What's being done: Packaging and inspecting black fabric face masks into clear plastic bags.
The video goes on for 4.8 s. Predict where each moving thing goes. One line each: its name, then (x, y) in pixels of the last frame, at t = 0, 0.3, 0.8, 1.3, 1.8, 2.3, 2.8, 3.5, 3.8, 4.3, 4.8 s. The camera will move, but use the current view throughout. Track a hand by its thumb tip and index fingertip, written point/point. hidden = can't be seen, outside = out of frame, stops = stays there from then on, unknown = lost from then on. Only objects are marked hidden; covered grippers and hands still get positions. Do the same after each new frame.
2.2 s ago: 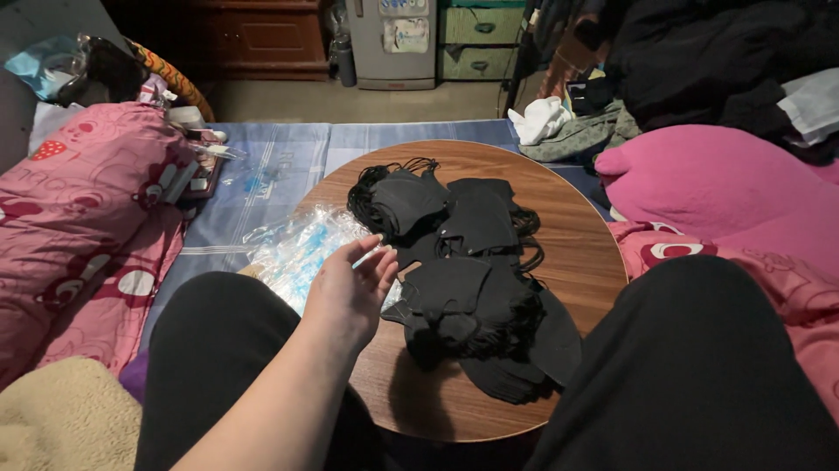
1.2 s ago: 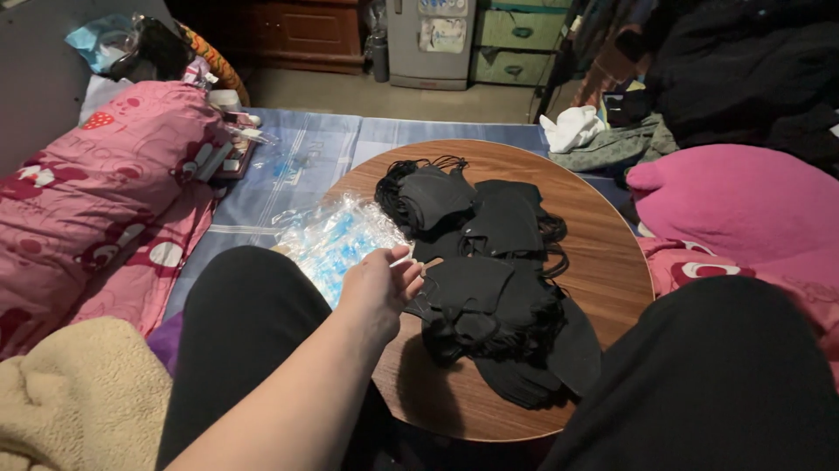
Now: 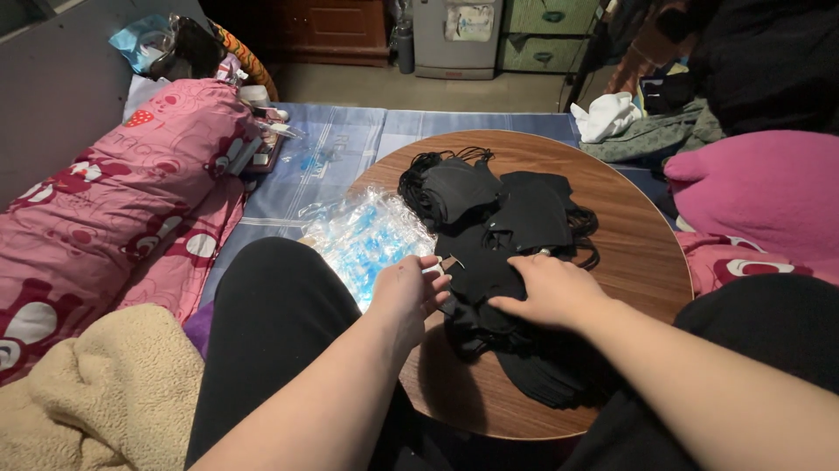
black fabric face mask: (496, 284) (496, 284) (508, 284) (521, 256) (456, 247) (420, 240) (437, 241) stops
left hand: (411, 262)/(435, 261) (412, 264)/(436, 263) (410, 266)/(435, 265) (413, 261)/(437, 265) (453, 215)/(461, 233) (417, 223)/(424, 228) (420, 228)/(427, 236) stops
right hand: (496, 302)/(513, 264) (497, 292)/(507, 265) (508, 295)/(513, 285) (523, 213)/(527, 223) (502, 254)/(508, 258) (494, 303)/(508, 261) (494, 300)/(486, 263) (493, 287)/(487, 270) (502, 282)/(482, 270) (498, 279)/(487, 269) (506, 291)/(504, 287)

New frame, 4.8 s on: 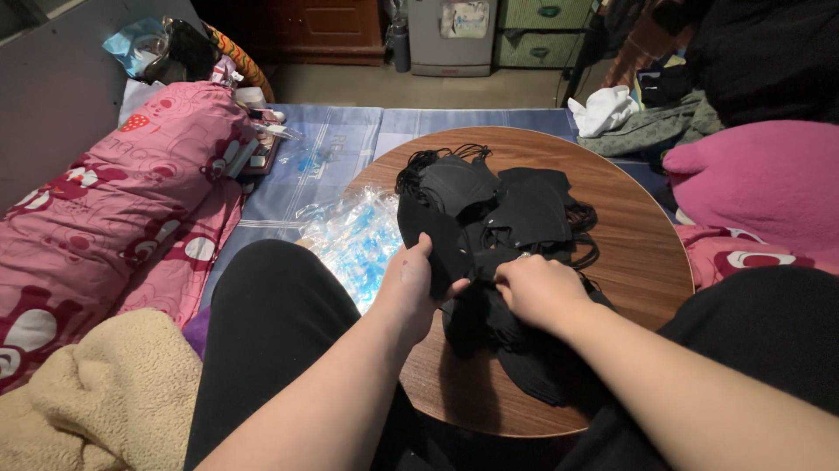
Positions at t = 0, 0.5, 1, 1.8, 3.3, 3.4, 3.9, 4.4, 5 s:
black fabric face mask: (437, 242) (411, 233) (465, 265) (436, 244) (429, 240) (426, 240) (413, 238) (405, 232) (451, 241)
black fabric face mask: (498, 280) (485, 226) (496, 268) (441, 246) (431, 241) (429, 241) (416, 239) (408, 233) hidden
black fabric face mask: hidden hidden hidden (493, 288) (493, 288) (491, 282) (488, 281) (511, 248) (493, 268)
left hand: (419, 230)/(430, 237) (406, 229)/(418, 239) (457, 219)/(483, 247) (420, 221)/(433, 242) (409, 218)/(422, 238) (407, 219)/(420, 238) (392, 219)/(408, 239) (387, 213)/(399, 235) (473, 235)/(477, 266)
right hand: (505, 288)/(503, 285) (527, 201)/(521, 197) (500, 221)/(496, 216) (497, 266)/(492, 242) (494, 285)/(497, 262) (503, 282)/(500, 251) (505, 271)/(487, 257) (511, 232)/(510, 233) (480, 224)/(477, 230)

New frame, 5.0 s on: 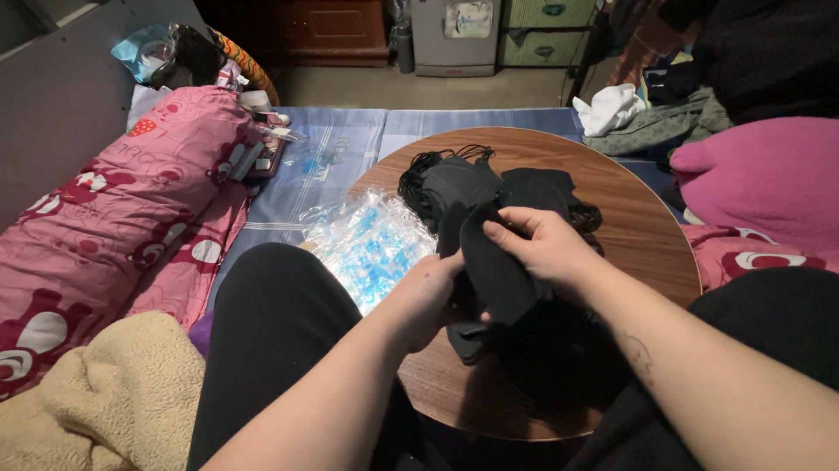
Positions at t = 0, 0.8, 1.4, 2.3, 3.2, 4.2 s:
black fabric face mask: (454, 242) (454, 238) (469, 254) (466, 256) (470, 265) (474, 276)
black fabric face mask: (496, 268) (493, 268) (484, 271) (477, 265) (477, 269) (479, 279)
left hand: (476, 236)/(481, 266) (454, 222)/(488, 257) (491, 239)/(488, 272) (492, 263)/(484, 280) (498, 269)/(490, 297) (495, 279)/(488, 306)
right hand: (482, 224)/(480, 230) (481, 224)/(487, 232) (474, 232)/(476, 220) (475, 236)/(471, 205) (470, 241)/(459, 218) (468, 258)/(459, 233)

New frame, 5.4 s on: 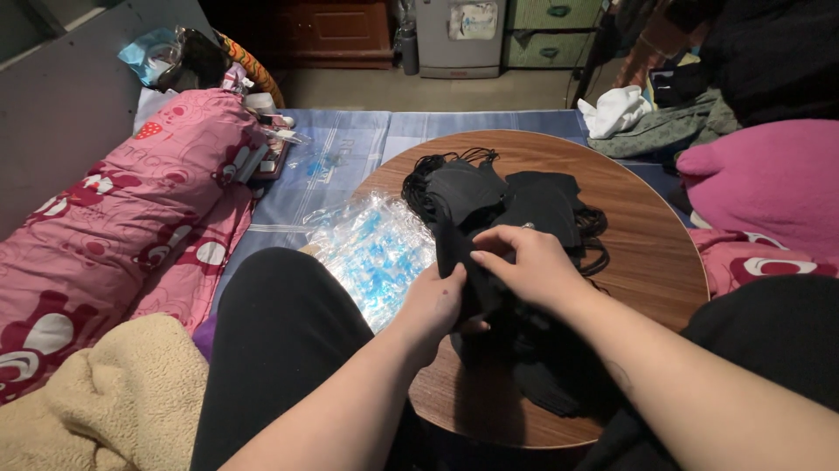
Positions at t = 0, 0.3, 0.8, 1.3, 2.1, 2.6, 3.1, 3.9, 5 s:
black fabric face mask: (459, 266) (459, 263) (455, 254) (448, 258) (457, 253) (463, 260) (399, 246) (420, 251) (415, 249)
black fabric face mask: (471, 271) (473, 269) (475, 260) (515, 238) (492, 259) (482, 263) (402, 246) (422, 251) (418, 249)
black fabric face mask: hidden hidden hidden hidden hidden hidden (496, 287) (496, 287) (540, 267)
left hand: (460, 258)/(466, 271) (470, 258)/(472, 271) (446, 238)/(469, 267) (432, 243)/(445, 259) (450, 224)/(474, 257) (464, 239)/(471, 263) (397, 230)/(404, 256) (405, 243)/(416, 257) (402, 237)/(412, 252)
right hand: (480, 260)/(478, 243) (478, 263)/(483, 248) (484, 249)/(488, 238) (532, 200)/(537, 197) (491, 227)/(496, 220) (496, 231)/(500, 219) (493, 311)/(512, 265) (499, 302)/(489, 276) (541, 266)/(539, 248)

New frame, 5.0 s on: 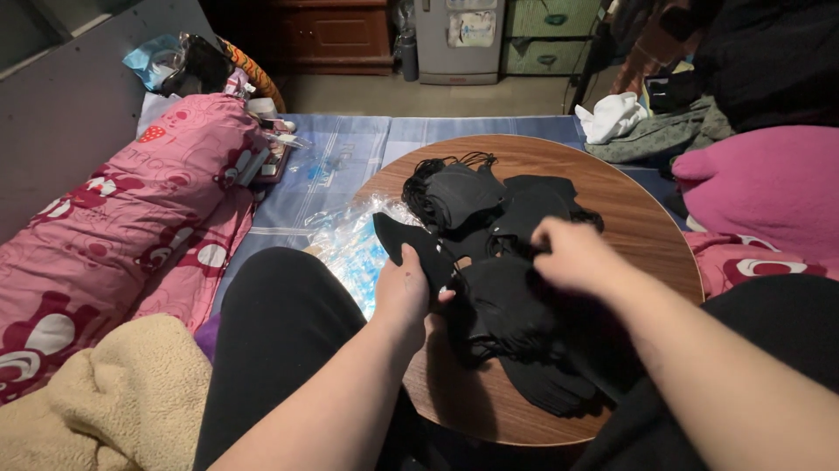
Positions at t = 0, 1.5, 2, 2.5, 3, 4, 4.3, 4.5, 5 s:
black fabric face mask: (416, 250) (487, 293) (441, 252) (452, 258) (467, 256) stops
black fabric face mask: (540, 268) (493, 293) (446, 254) (456, 259) hidden hidden hidden hidden hidden
left hand: (403, 238)/(413, 253) (509, 290)/(507, 292) (428, 235)/(440, 253) (440, 236)/(448, 255) (464, 250)/(472, 269) stops
right hand: (541, 267)/(538, 249) (471, 254)/(475, 254) (499, 280)/(510, 258) (505, 303)/(512, 287) (512, 302)/(513, 280) (511, 300)/(517, 285) (507, 301)/(513, 276) (500, 305)/(504, 281) (509, 300)/(511, 288)

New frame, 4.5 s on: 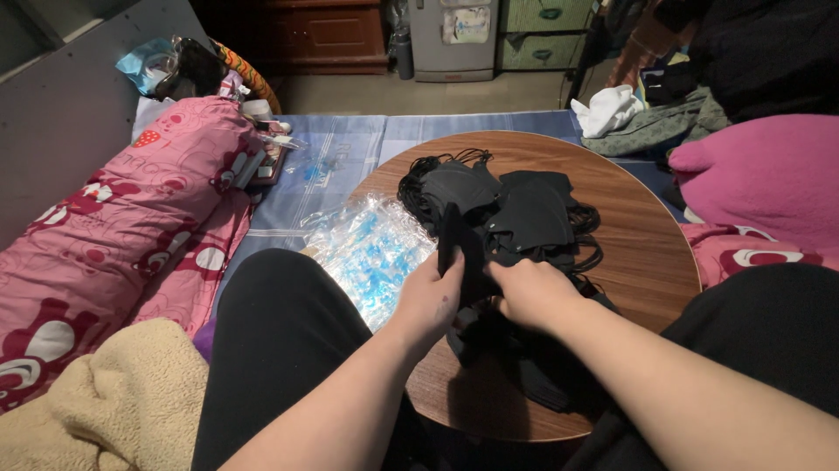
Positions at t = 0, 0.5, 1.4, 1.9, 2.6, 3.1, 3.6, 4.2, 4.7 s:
black fabric face mask: (463, 255) (461, 253) (461, 255) (460, 254) (440, 242) (456, 256) (465, 257) (483, 286) (432, 254)
black fabric face mask: (505, 293) (505, 293) (505, 284) (509, 277) (492, 244) (484, 266) (479, 270) (489, 289) (438, 255)
left hand: (459, 250)/(468, 270) (457, 250)/(466, 270) (455, 248)/(466, 271) (456, 248)/(465, 266) (449, 238)/(451, 251) (439, 222)/(476, 250) (487, 244)/(488, 276) (508, 280)/(508, 293) (411, 237)/(428, 256)
right hand: (497, 301)/(501, 277) (506, 296)/(508, 284) (503, 305)/(517, 298) (510, 302)/(504, 277) (491, 220)/(494, 218) (476, 242)/(486, 238) (478, 246)/(474, 234) (468, 250)/(463, 246) (493, 308)/(499, 283)

